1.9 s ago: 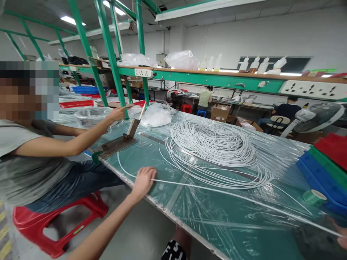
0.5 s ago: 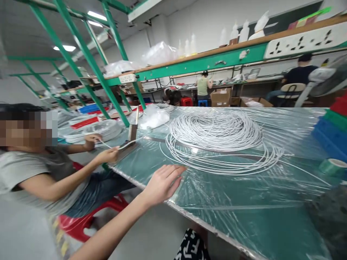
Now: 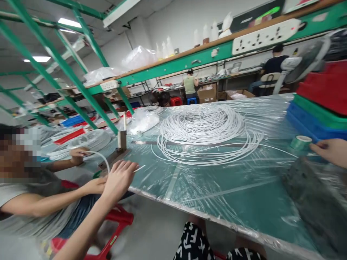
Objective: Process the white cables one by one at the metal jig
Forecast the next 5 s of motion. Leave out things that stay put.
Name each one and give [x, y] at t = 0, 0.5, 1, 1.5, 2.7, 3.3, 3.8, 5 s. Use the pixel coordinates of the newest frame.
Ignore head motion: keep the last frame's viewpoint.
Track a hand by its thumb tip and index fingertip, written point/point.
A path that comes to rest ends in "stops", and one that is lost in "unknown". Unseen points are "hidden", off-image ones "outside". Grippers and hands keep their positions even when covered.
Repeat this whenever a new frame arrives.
white cable: [105, 160] [184, 176] [211, 168] [212, 163] [213, 165] [211, 164] stops
left hand: [137, 169]/[137, 167] [228, 188]/[219, 188] [300, 187]/[291, 194] [304, 182]/[296, 188] [310, 186]/[302, 192] [308, 187]/[301, 193] [308, 187]/[301, 194] [307, 187]/[298, 192]
right hand: [302, 145]/[311, 151] [310, 141]/[314, 143] [307, 140]/[309, 144] [306, 141]/[309, 148] [305, 141]/[306, 148] stops

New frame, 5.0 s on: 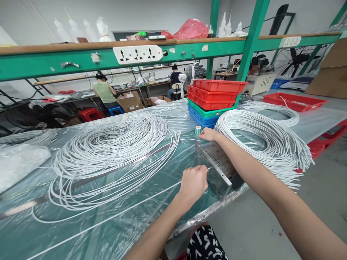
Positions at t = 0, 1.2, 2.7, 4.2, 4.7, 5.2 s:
white cable: [119, 214] [121, 219] [127, 168] hidden hidden hidden
left hand: [206, 171]/[204, 176] [205, 170]/[204, 176] outside outside outside outside

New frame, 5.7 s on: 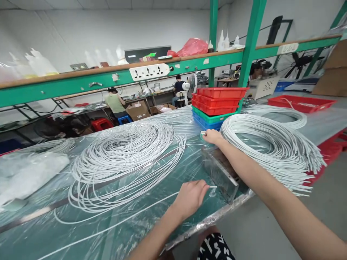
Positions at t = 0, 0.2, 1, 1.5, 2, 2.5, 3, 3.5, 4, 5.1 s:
white cable: [127, 220] [145, 204] [155, 203] [152, 202] [150, 203] [148, 203] [148, 204] [148, 204] [149, 204] [141, 214]
left hand: [209, 186]/[205, 194] [211, 174]/[212, 181] [213, 173]/[214, 178] [213, 173]/[214, 178] [213, 173]/[214, 178] [213, 173]/[213, 178] [213, 173]/[214, 179] [213, 172]/[214, 178] [214, 172]/[215, 178] [212, 184]/[214, 185]
right hand: [203, 136]/[206, 136] [203, 135]/[205, 134] [203, 136]/[206, 134] [203, 136]/[206, 134] [203, 137]/[206, 134] [203, 137]/[206, 134] [203, 137]/[205, 134] [203, 137]/[205, 134] [203, 137]/[205, 135] [174, 178]/[182, 182]

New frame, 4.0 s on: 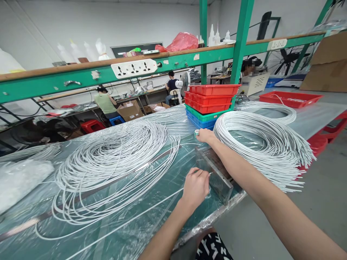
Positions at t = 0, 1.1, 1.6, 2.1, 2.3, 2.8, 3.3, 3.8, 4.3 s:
white cable: [138, 216] [130, 226] [149, 246] [103, 201] [95, 190] [107, 160] [128, 179] hidden hidden
left hand: [208, 174]/[209, 181] [206, 189]/[208, 189] [146, 243]/[146, 232] outside [13, 233]/[19, 234] [24, 202]/[26, 198] [57, 227]/[64, 219] outside outside
right hand: [196, 137]/[199, 134] [165, 185]/[174, 187] [173, 238]/[179, 250] unknown

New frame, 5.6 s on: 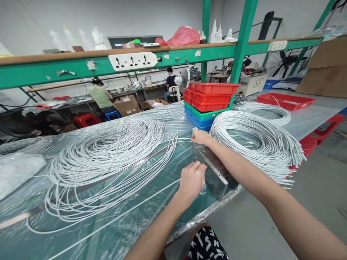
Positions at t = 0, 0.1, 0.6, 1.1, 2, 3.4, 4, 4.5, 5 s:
white cable: [130, 210] [129, 211] [125, 213] [128, 209] [122, 214] [125, 213] [125, 215] [141, 216] outside
left hand: [203, 167]/[203, 172] [203, 167]/[204, 172] [203, 167]/[204, 173] [203, 167]/[204, 171] [203, 167]/[204, 173] [202, 167]/[204, 173] [202, 168]/[204, 172] [203, 167]/[204, 171] [215, 247]/[221, 238]
right hand: [191, 139]/[193, 139] [191, 139]/[193, 139] [192, 139]/[194, 139] [191, 138]/[193, 139] [192, 139]/[194, 139] [192, 139]/[193, 139] [192, 139]/[193, 138] [189, 137]/[190, 139] [166, 250]/[172, 258]

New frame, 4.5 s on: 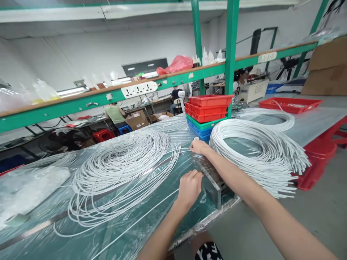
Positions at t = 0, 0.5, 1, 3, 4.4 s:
white cable: [144, 217] outside [101, 227] hidden hidden
white cable: hidden hidden hidden outside [150, 195]
left hand: [200, 175]/[202, 179] [207, 249]/[212, 241] [71, 244]/[74, 247] outside [195, 170]/[195, 178]
right hand: [189, 148]/[191, 149] [165, 250]/[169, 258] [177, 167]/[184, 169] [197, 148]/[200, 148] [193, 146]/[195, 148]

